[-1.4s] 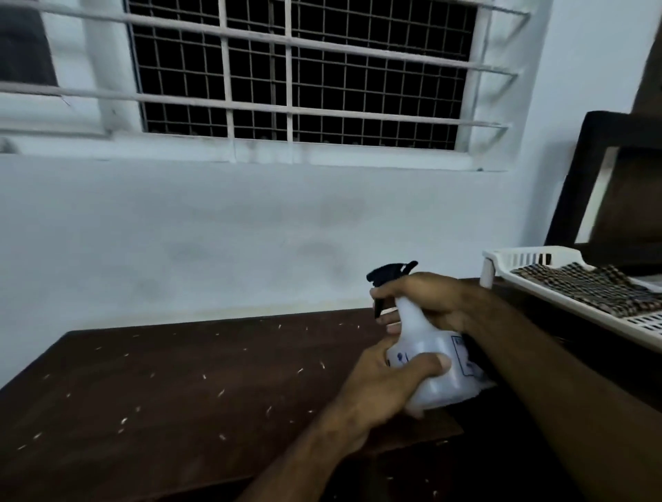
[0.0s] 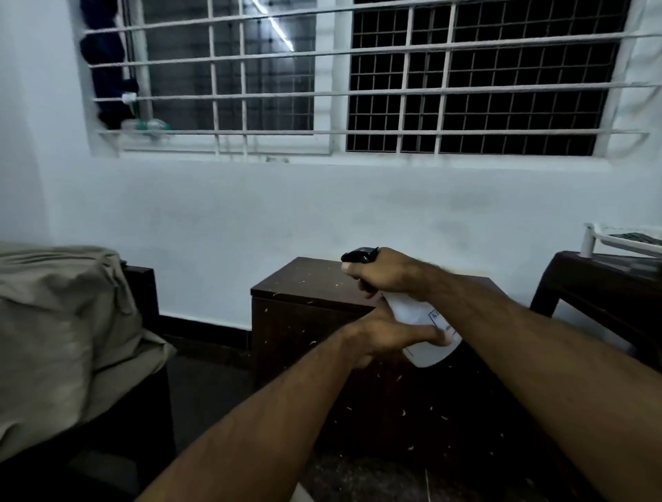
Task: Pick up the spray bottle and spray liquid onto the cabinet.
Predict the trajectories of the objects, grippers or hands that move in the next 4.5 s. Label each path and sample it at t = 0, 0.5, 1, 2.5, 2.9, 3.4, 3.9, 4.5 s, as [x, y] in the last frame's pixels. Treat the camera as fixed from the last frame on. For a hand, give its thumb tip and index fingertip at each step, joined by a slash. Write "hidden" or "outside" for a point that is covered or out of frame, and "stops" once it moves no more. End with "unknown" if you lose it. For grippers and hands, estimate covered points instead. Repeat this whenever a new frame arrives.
white spray bottle with black trigger: [414, 316] [353, 306] [329, 270] [414, 283] [340, 326] [310, 380] [372, 406] [455, 426]
left hand: [450, 336]/[439, 310] [380, 328]/[374, 313] [342, 285]/[342, 281] [437, 308]/[424, 299] [357, 359]/[333, 324] [330, 418]/[316, 363] [388, 453]/[383, 396] [471, 481]/[455, 407]
right hand: [343, 264]/[348, 274] [295, 256]/[306, 275] [298, 233]/[301, 249] [390, 223]/[388, 254] [315, 261]/[321, 287] [272, 316]/[286, 331] [343, 329]/[354, 350] [434, 342]/[442, 369]

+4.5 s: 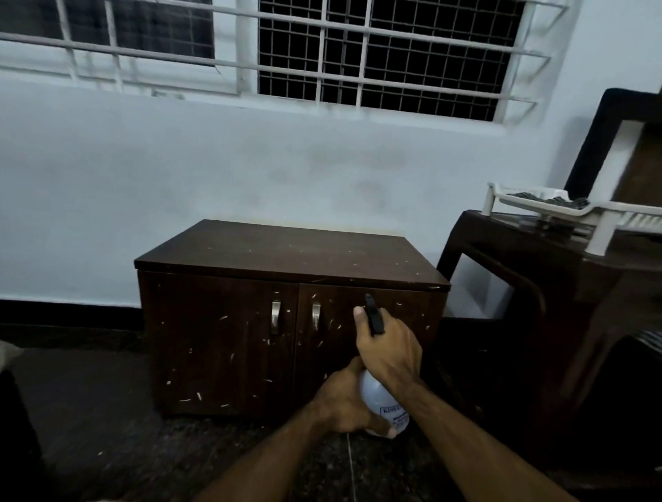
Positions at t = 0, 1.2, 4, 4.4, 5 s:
white spray bottle with black trigger: [379, 386] [425, 452] [256, 414] [286, 413] [331, 423]
left hand: [393, 436]/[378, 366] outside/[429, 455] [278, 442]/[269, 405] [306, 457]/[294, 407] [349, 469]/[334, 413]
right hand: [359, 306]/[366, 332] [423, 367]/[415, 398] [214, 345]/[232, 358] [261, 335]/[271, 357] [312, 340]/[318, 365]

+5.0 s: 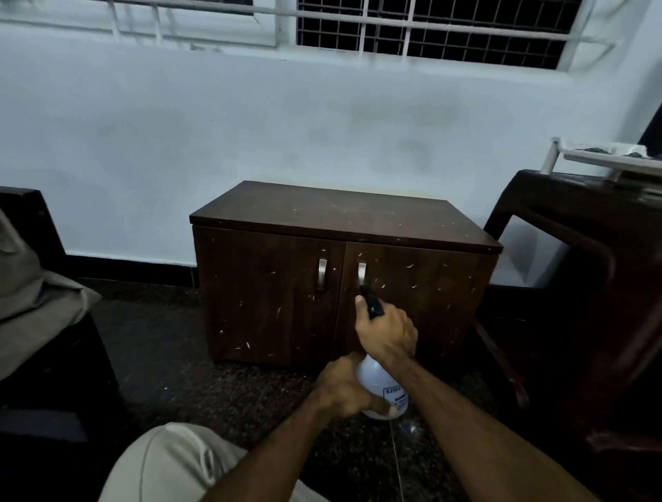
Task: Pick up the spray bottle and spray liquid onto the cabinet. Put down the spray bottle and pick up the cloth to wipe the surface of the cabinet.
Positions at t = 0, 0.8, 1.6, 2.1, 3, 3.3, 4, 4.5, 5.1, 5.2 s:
white spray bottle with black trigger: [378, 373] [352, 392] [452, 363] [553, 259] outside outside stops
checkered cloth: [610, 152] [610, 152] [610, 152] [610, 152] [658, 156] [649, 164] [602, 126] [465, 198] [449, 233] [443, 229]
left hand: [397, 413]/[377, 365] [372, 430]/[356, 384] [471, 410]/[449, 362] [585, 309]/[539, 266] outside/[660, 142] [650, 170]/[639, 167] [597, 93]/[599, 75] [461, 161]/[464, 162] [448, 230]/[444, 219] [446, 223]/[440, 212]
right hand: [359, 296]/[363, 320] [327, 319]/[334, 336] [443, 280]/[442, 301] [548, 194]/[560, 198] outside outside [648, 119]/[622, 124] [512, 183]/[493, 188] [460, 230]/[461, 222] [457, 225]/[459, 218]

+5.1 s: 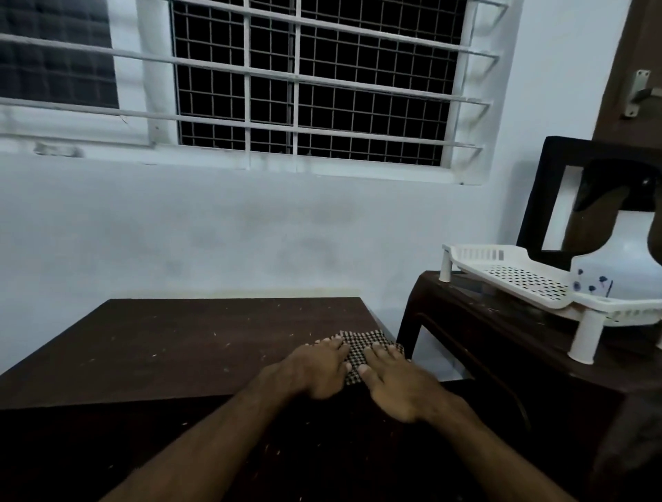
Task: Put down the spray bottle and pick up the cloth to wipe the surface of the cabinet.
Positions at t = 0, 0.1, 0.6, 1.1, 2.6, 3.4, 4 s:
checkered cloth: [357, 352] [351, 344] [355, 348] [342, 308] [345, 345] [290, 347] [286, 318]
left hand: [349, 362]/[347, 340] [347, 352]/[343, 330] [350, 359]/[347, 335] [336, 313]/[332, 301] [338, 357]/[332, 336] [280, 357]/[281, 335] [277, 325]/[278, 309]
right hand: [361, 365]/[365, 345] [360, 351]/[365, 334] [362, 359]/[366, 338] [344, 313]/[350, 302] [350, 356]/[357, 338] [290, 360]/[298, 341] [285, 328]/[292, 313]

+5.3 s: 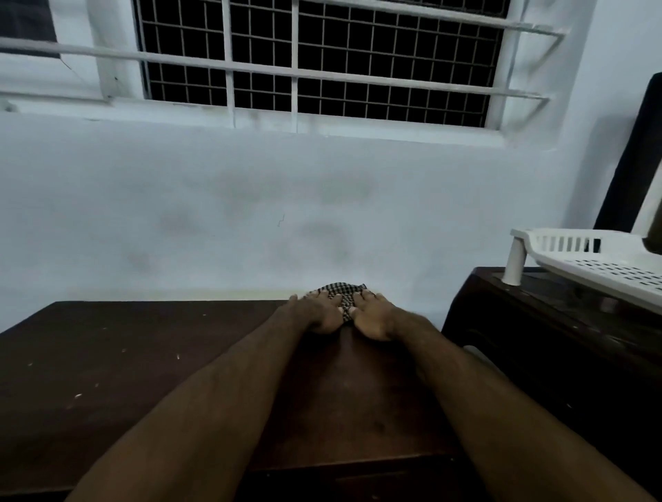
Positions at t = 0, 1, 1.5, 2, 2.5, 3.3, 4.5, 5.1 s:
checkered cloth: [343, 299] [283, 386] [201, 401] [152, 408] [179, 321] [140, 343] outside outside
left hand: [341, 307]/[337, 292] [256, 401]/[272, 362] [163, 425]/[193, 378] [107, 432]/[149, 382] [161, 327]/[182, 307] [113, 356]/[146, 326] outside outside
right hand: [352, 305]/[360, 292] [285, 410]/[301, 370] [190, 438]/[223, 384] [132, 451]/[183, 392] [167, 336]/[199, 316] [119, 364]/[160, 333] outside outside

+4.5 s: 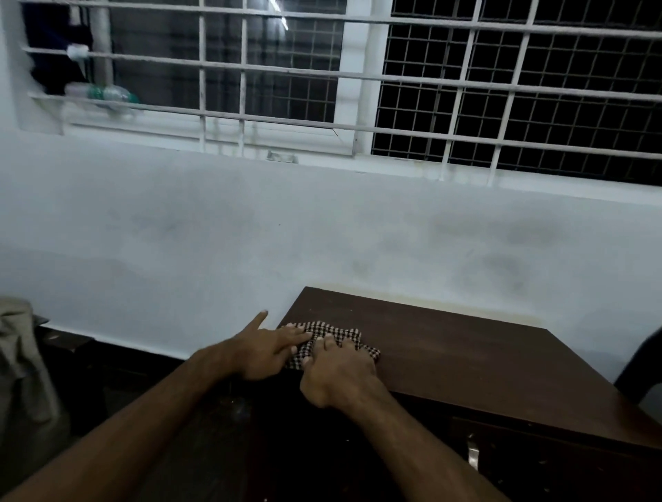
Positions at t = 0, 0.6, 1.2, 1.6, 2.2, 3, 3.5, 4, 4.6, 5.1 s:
checkered cloth: [321, 341] [307, 326] [329, 292] [329, 295] [326, 296] [302, 334] [290, 357] [301, 358] [468, 395] [393, 380]
left hand: [291, 342]/[308, 327] [282, 329]/[296, 314] [317, 294]/[326, 285] [317, 299]/[328, 289] [316, 298]/[324, 287] [281, 340]/[296, 322] [271, 363]/[285, 342] [280, 374]/[293, 353] [458, 408]/[456, 390] [386, 390]/[394, 365]
right hand: [307, 357]/[322, 334] [294, 338]/[303, 318] [325, 299]/[332, 288] [326, 304]/[336, 298] [322, 305]/[333, 292] [291, 351]/[304, 329] [288, 374]/[292, 339] [304, 372]/[297, 341] [485, 419]/[469, 388] [405, 393]/[392, 361]

